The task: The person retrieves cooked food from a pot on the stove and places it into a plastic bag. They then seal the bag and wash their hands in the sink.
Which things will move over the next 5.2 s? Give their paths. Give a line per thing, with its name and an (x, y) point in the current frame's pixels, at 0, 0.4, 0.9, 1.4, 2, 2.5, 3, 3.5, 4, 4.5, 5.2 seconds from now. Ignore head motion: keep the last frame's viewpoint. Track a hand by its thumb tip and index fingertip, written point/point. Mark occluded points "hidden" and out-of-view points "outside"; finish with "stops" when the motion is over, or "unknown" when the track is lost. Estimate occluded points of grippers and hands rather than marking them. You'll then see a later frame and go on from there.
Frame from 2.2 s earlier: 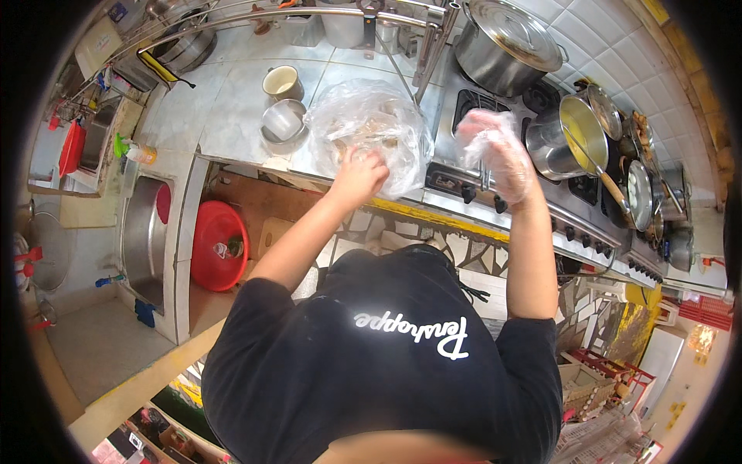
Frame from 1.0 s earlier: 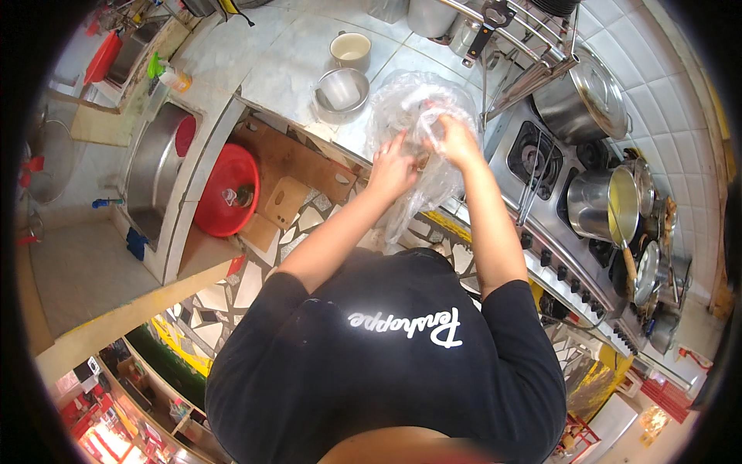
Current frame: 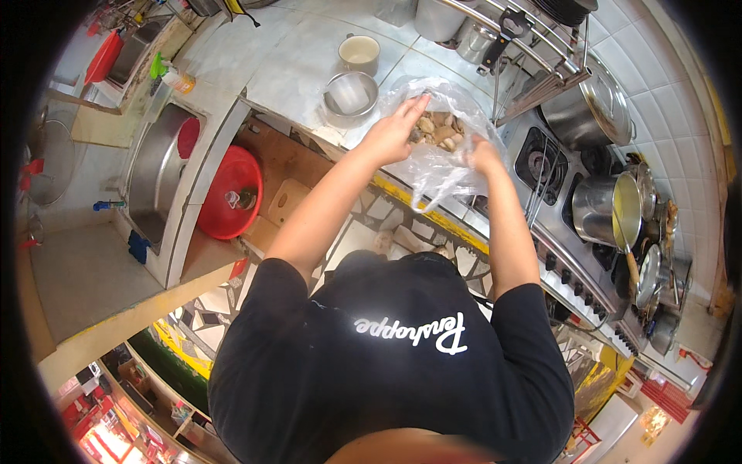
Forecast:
translucent plastic bag of meat pieces: (438, 139) (437, 138) (436, 138) (431, 141) (437, 145) (438, 149) (426, 149) (418, 154) (439, 139) (427, 148) (421, 141)
left hand: (404, 140)/(425, 96) (410, 140)/(429, 91) (403, 132)/(421, 84) (406, 133)/(425, 88) (413, 136)/(431, 96) (402, 149)/(425, 105) (402, 151)/(416, 107) (424, 203)/(428, 199) (414, 156)/(408, 150) (401, 188)/(406, 183) (393, 193)/(402, 185)
right hand: (457, 156)/(467, 141) (447, 145)/(452, 136) (444, 150)/(449, 141) (450, 137)/(451, 123) (451, 151)/(452, 142) (450, 140)/(453, 132) (433, 150)/(439, 141) (436, 137)/(439, 128) (436, 184)/(436, 173) (434, 162)/(439, 149) (404, 148)/(412, 138)

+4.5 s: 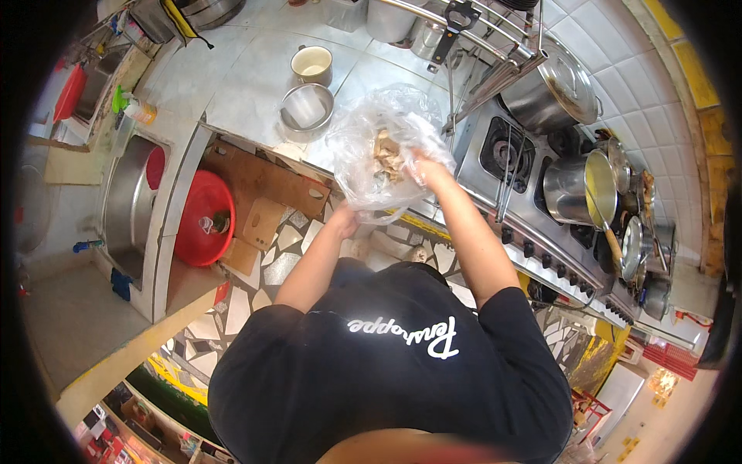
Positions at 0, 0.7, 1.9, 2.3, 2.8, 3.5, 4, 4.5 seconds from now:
handful of meat pieces: hidden (385, 158) (480, 250) (655, 288) (622, 173) (617, 168) stops
left hand: (367, 195)/(372, 189) (361, 201)/(369, 192) (336, 192)/(349, 189) (312, 252)/(309, 256) (363, 293)/(357, 288) (344, 283)/(330, 275) (327, 197)/(324, 193) (387, 145)/(414, 134)
right hand: (397, 165)/(401, 151) (366, 154)/(373, 143) (470, 261)/(469, 253) (646, 283)/(653, 272) (618, 171)/(624, 160) (663, 169)/(653, 166) (674, 236)/(659, 201) (518, 209)/(502, 180)

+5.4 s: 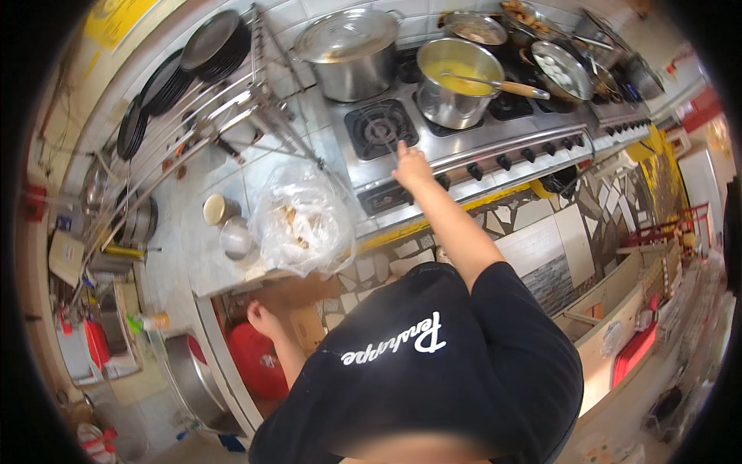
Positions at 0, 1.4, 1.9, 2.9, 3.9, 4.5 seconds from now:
long metal tongs: (397, 137) (501, 35) (542, 26) stops
left hand: (260, 305)/(256, 301) (424, 328)/(422, 326) (384, 310)/(383, 308) (497, 325)/(493, 323) (508, 320)/(503, 319) (494, 344)/(491, 341)
right hand: (395, 166)/(405, 145) (520, 31)/(517, 33) (548, 26)/(552, 27) (566, 41)/(551, 18) (594, 50)/(588, 36) (534, 147)/(540, 151)

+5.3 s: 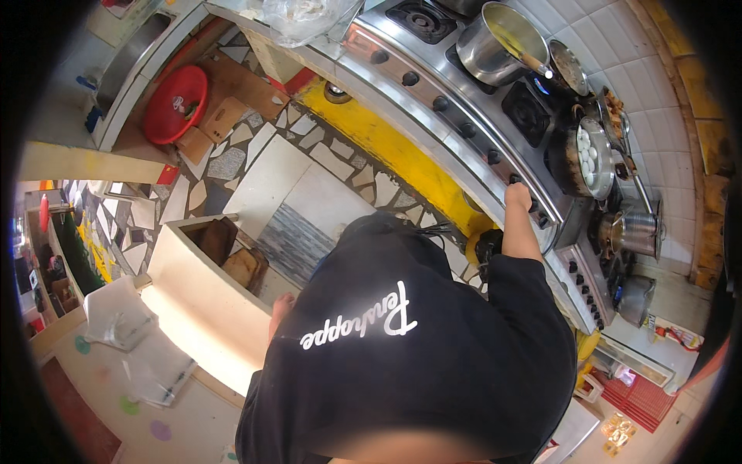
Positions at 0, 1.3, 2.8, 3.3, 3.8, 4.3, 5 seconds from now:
yellow sponge: hidden hidden (109, 95) (119, 88) (111, 88) (111, 62) (111, 62)
left hand: (289, 294)/(290, 290) (176, 180)/(178, 180) (105, 94)/(110, 91) (120, 87)/(120, 89) (110, 89)/(113, 84) (112, 86)/(115, 87) (115, 86)/(118, 87)
right hand: (515, 187)/(514, 190) (170, 55)/(174, 54) (109, 98)/(110, 100) (121, 95)/(124, 92) (111, 89)/(111, 89) stops

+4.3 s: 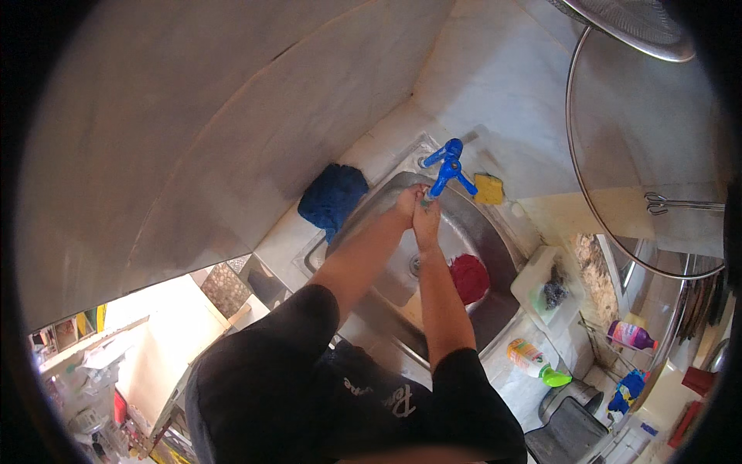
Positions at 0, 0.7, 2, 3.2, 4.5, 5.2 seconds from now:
left hand: (428, 196)/(429, 193) (435, 185)/(435, 183) (420, 214)/(414, 207) (177, 266)/(177, 258) (115, 275)/(117, 273) (103, 276)/(105, 274)
right hand: (418, 202)/(425, 189) (420, 199)/(420, 190) (430, 190)/(433, 183) (463, 224)/(475, 218) (65, 175)/(66, 176) (50, 210)/(48, 209)

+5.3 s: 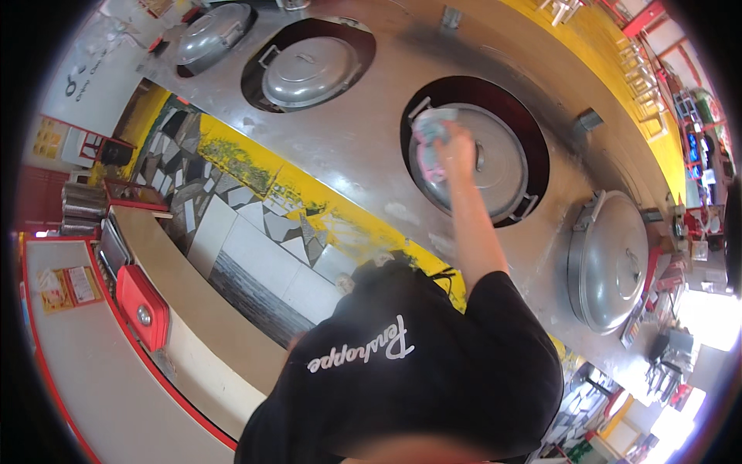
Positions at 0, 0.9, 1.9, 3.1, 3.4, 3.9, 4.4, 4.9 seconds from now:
pink and teal cloth pot holder: (432, 142) (541, 129) (479, 168) (319, 33) (325, 27) (299, 60) (290, 52) (202, 22)
round aluminum pot lid: (480, 160) (514, 120) (472, 166) (467, 146) stops
domed aluminum pot lid: (310, 70) (310, 70) (310, 70) (289, 32) (282, 19) (261, 56) (227, 48) (227, 48)
left hand: (301, 331)/(305, 332) (291, 333)/(292, 331) (278, 321)/(282, 320) (201, 266)/(206, 267) (181, 225)/(185, 226) (195, 236)/(199, 238) (187, 219)/(192, 221) (156, 206)/(159, 208)
right hand: (434, 141)/(440, 124) (543, 119)/(556, 114) (493, 166)/(491, 150) (337, 41)/(350, 33) (345, 31)/(362, 26) (322, 66)/(329, 57) (317, 51)/(323, 47) (221, 15)/(220, 7)

